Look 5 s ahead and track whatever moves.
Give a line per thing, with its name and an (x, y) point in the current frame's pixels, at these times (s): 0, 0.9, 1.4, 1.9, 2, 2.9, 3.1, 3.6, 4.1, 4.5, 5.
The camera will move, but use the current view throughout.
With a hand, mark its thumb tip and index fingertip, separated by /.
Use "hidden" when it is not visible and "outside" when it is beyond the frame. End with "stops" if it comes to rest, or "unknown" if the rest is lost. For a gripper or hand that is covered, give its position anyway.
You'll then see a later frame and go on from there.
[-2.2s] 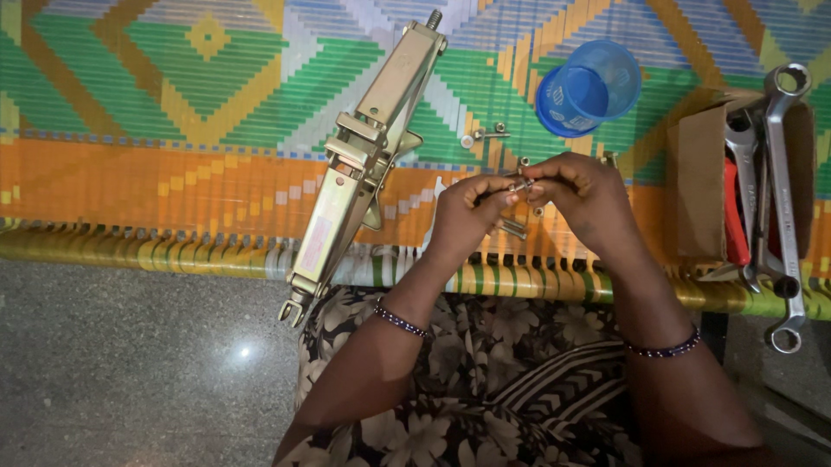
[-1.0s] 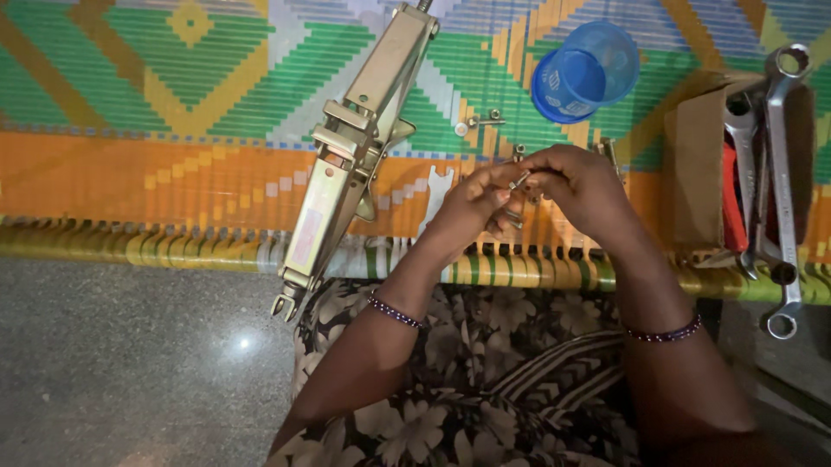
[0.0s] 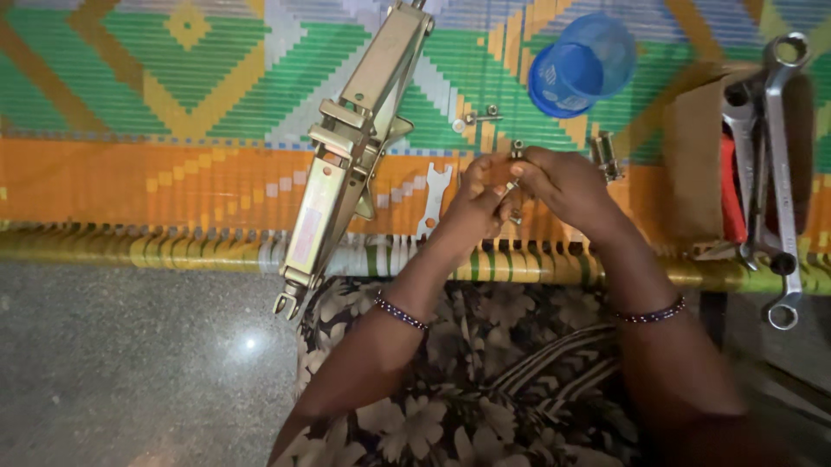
long steel bolt with nut: (510, 187) (509, 181) (516, 184) (513, 189) (513, 190) (486, 176) (485, 177) (491, 162) (568, 155) (618, 150) (612, 148)
left hand: (501, 187)/(502, 161) (504, 194)/(511, 198) (510, 200)/(515, 201) (507, 201)/(515, 212) (507, 201)/(514, 212) (483, 190)/(494, 194) (481, 188)/(499, 193) (489, 168)/(500, 167) (493, 176)/(499, 154) (468, 159)/(472, 142) (452, 156)/(456, 139)
right hand: (513, 167)/(526, 178) (533, 150)/(522, 155) (522, 174)/(513, 166) (522, 181)/(516, 176) (521, 181)/(520, 177) (518, 155)/(507, 159) (514, 178)/(500, 179) (502, 175)/(490, 171) (620, 155)/(632, 156) (618, 161)/(630, 161) (626, 158)/(632, 162)

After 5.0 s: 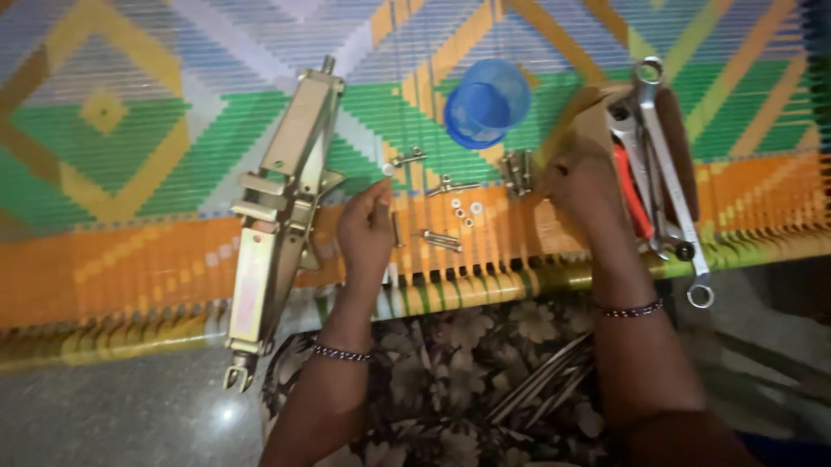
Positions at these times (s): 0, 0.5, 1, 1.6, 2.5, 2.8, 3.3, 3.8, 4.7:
long steel bolt with nut: (528, 170) (510, 174) (519, 161) (528, 174) stops
long steel bolt: (396, 230) (396, 230) (396, 230) (402, 227) (410, 222) (392, 208) (381, 197) (364, 195) (414, 216)
small steel hex nut: (467, 222) (467, 222) (467, 222) (471, 204) (476, 180) (468, 190) hidden hidden (430, 203)
left hand: (383, 198)/(384, 182) (382, 194)/(381, 180) (382, 194)/(380, 181) (394, 214)/(388, 222) (406, 223)/(408, 213) (394, 208)/(395, 193) (390, 200)/(386, 192) (372, 200)/(370, 186) (416, 217)/(414, 204)
right hand: (544, 177)/(551, 178) (504, 173)/(527, 144) (506, 174)/(518, 138) (455, 217)/(453, 203) (479, 178)/(475, 176) (473, 195)/(470, 187) (461, 193)/(451, 190) (458, 193)/(453, 187) (437, 200)/(432, 195)

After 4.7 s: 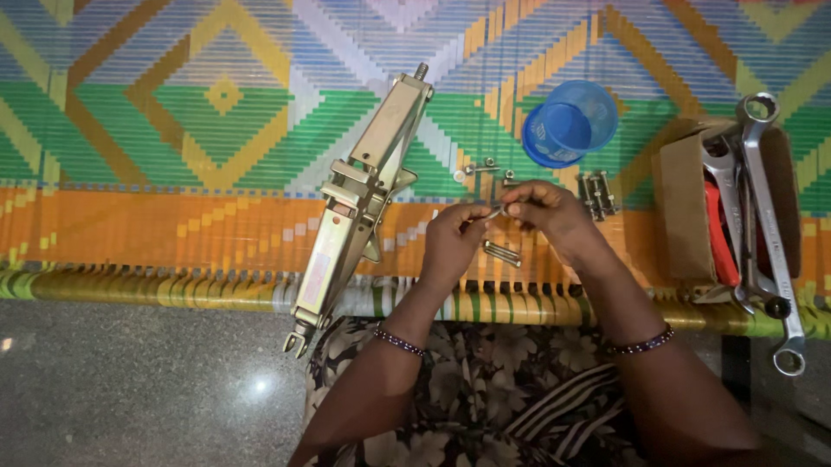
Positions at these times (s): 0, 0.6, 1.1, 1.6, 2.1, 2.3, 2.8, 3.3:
long steel bolt: (488, 217) (479, 214) (473, 207) (474, 205) (464, 203) stops
small steel hex nut: (503, 209) (537, 193) hidden hidden hidden hidden hidden hidden
left hand: (486, 221)/(486, 208) (476, 219)/(481, 190) (475, 206)/(478, 210) (478, 209)/(477, 213) (474, 205)/(468, 210) (473, 205)/(468, 210) (472, 213)/(471, 212) (474, 213)/(472, 214)
right hand: (510, 206)/(505, 201) (531, 199)/(524, 183) (512, 211)/(507, 200) (545, 215)/(541, 205) (532, 226)/(539, 219) (513, 215)/(516, 201) (522, 207)/(519, 204) (527, 195)/(524, 188)

